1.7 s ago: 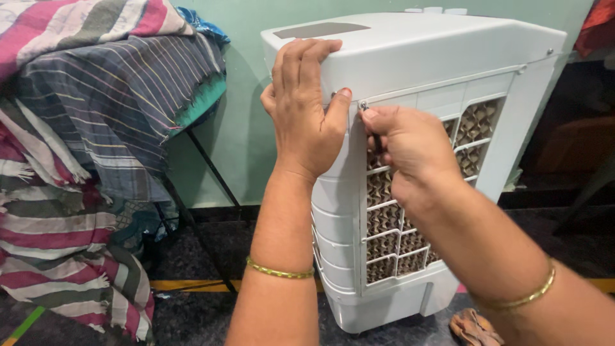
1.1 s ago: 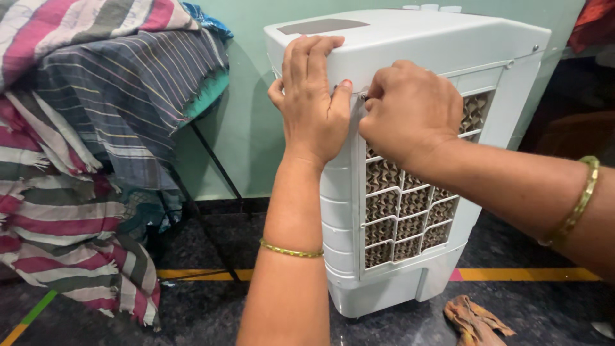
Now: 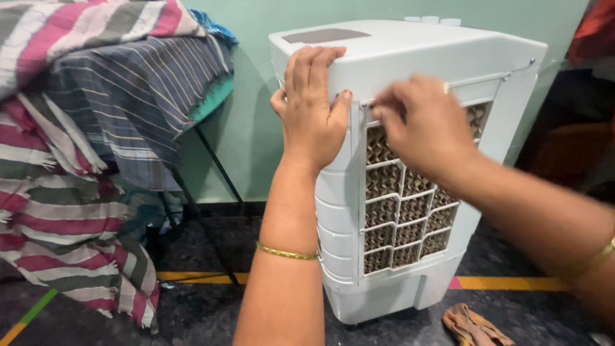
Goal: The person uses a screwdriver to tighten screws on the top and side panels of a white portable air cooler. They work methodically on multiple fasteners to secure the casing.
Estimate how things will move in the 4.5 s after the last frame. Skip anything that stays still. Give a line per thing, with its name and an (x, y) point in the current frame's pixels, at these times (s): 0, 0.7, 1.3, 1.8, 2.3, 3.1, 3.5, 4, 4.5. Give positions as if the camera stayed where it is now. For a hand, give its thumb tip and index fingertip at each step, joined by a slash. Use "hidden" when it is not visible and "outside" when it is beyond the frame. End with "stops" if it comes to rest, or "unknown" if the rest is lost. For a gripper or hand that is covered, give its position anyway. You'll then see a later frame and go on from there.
left hand: (347, 98)/(341, 52) (356, 108)/(342, 52) (356, 111)/(344, 56) (357, 111)/(343, 55) (353, 109)/(339, 55) stops
right hand: (378, 109)/(382, 108) (370, 120)/(370, 111) (371, 124)/(367, 122) (376, 124)/(379, 124) (386, 121)/(367, 135) (379, 114)/(376, 131) (375, 119)/(364, 134) (375, 112)/(367, 131) (379, 107)/(372, 126)

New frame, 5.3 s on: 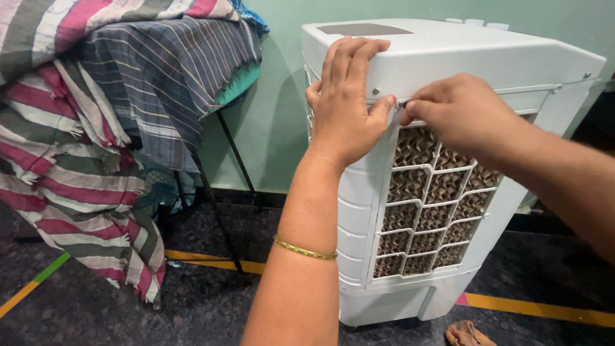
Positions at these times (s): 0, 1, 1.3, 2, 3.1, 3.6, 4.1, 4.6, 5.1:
small black screwdriver: (405, 105) (413, 100) (409, 107) (406, 110) (435, 115) (429, 122) (425, 121) (418, 122) (420, 124)
left hand: (389, 101)/(383, 47) (383, 79)/(379, 42) (387, 76)/(382, 41) (390, 67)/(386, 50) (429, 85)/(424, 40) (432, 60)/(420, 39) (417, 64)/(413, 44) (409, 67)/(406, 45) (410, 67)/(410, 45)
right hand: (412, 108)/(404, 120) (422, 106)/(433, 108) (419, 115)/(420, 113) (408, 120)/(407, 119) (444, 123)/(432, 131) (442, 126)/(423, 138) (433, 124)/(416, 138) (427, 127)/(414, 150) (430, 128)/(413, 147)

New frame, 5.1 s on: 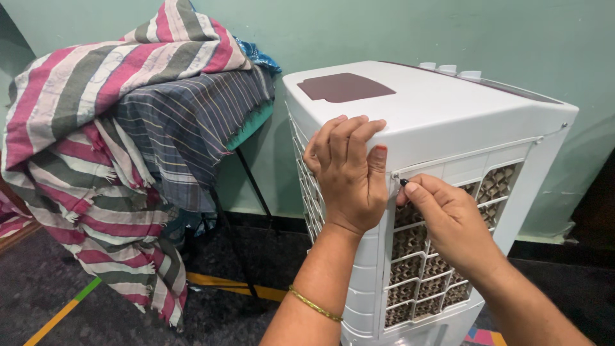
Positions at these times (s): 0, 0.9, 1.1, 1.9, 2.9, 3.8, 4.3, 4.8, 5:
left hand: (382, 147)/(383, 126) (384, 146)/(383, 124) (387, 146)/(386, 122) (395, 147)/(396, 121) (386, 155)/(387, 128) (391, 161)/(391, 129) (389, 161)/(389, 128) (394, 179)/(407, 159) (397, 187)/(411, 171)
right hand: (412, 187)/(399, 203) (415, 184)/(415, 184) (420, 191)/(431, 197) (430, 191)/(439, 183) (412, 195)/(421, 205) (411, 178)/(398, 191) (425, 192)/(432, 198) (420, 183)/(429, 186) (423, 182)/(429, 182)

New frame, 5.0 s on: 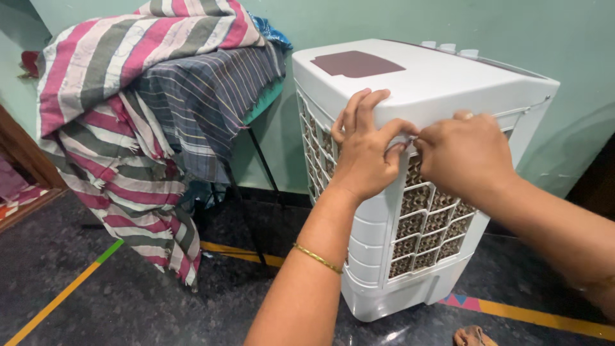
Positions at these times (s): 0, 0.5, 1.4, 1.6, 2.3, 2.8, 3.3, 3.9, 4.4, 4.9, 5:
left hand: (400, 150)/(413, 136) (411, 144)/(421, 138) (404, 159)/(419, 126) (408, 154)/(421, 134) (397, 149)/(421, 126) (420, 144)/(422, 140) (423, 151)/(424, 146) (417, 149)/(421, 144) (417, 154)/(419, 146) (418, 149)/(419, 143) (418, 148)/(419, 142)
right hand: (422, 146)/(427, 147) (423, 149)/(432, 154) (433, 163)/(439, 161) (433, 154)/(433, 134) (432, 144)/(432, 138) (432, 142)/(435, 136) (441, 149)/(445, 152) (437, 153)/(434, 153) (435, 167)/(436, 159) (439, 126)/(433, 156) (430, 142)/(427, 164)

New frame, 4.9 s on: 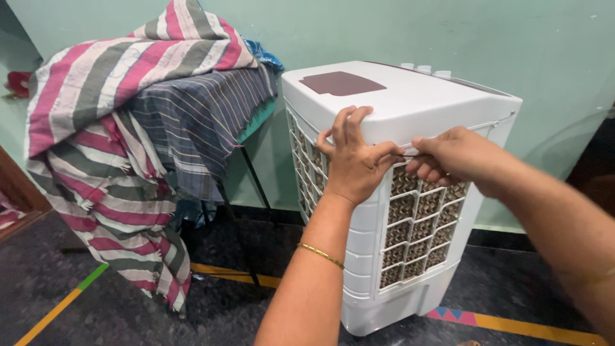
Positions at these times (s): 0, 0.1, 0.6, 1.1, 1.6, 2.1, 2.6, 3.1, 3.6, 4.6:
small black screwdriver: (408, 157) (404, 161) (403, 160) (402, 159) (402, 160) (403, 160) (391, 153) (398, 156) (400, 155) (405, 154)
left hand: (397, 162)/(397, 156) (397, 161)/(398, 155) (398, 166)/(402, 157) (397, 162)/(397, 156) (396, 168)/(397, 153) (395, 164)/(398, 158) (390, 160)/(393, 153) (395, 161)/(398, 154) (384, 156)/(389, 148) (385, 173)/(388, 137)
right hand: (416, 141)/(411, 168) (408, 156)/(406, 175) (412, 178)/(417, 170) (408, 156)/(403, 167) (409, 175)/(412, 172) (407, 154)/(401, 167) (395, 172)/(407, 162) (402, 162)/(402, 163) (402, 163)/(403, 156) (416, 159)/(423, 161)

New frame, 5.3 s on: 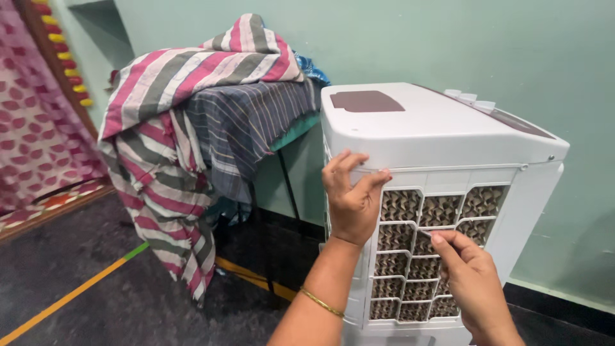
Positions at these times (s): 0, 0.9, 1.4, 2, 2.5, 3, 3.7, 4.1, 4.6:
small black screwdriver: (428, 234) (427, 219) (423, 224) (394, 188) (395, 189) (393, 185) (387, 182) (389, 180) (390, 178)
white portable air cooler: (423, 211) (437, 218) (430, 214) (410, 214) stops
left hand: (387, 177)/(387, 176) (387, 173)/(381, 184) (381, 205)/(379, 130) (381, 198)/(378, 133) (380, 198)/(379, 134) (380, 196)/(378, 134) (391, 183)/(380, 132) (383, 196)/(379, 131) (385, 197)/(380, 133)
right hand: (436, 238)/(427, 241) (435, 222)/(432, 218) (432, 229)/(431, 223) (398, 198)/(396, 193) (397, 199)/(396, 194) (399, 192)/(391, 189) (401, 195)/(397, 186) (392, 188)/(397, 186) (399, 182)/(400, 185)

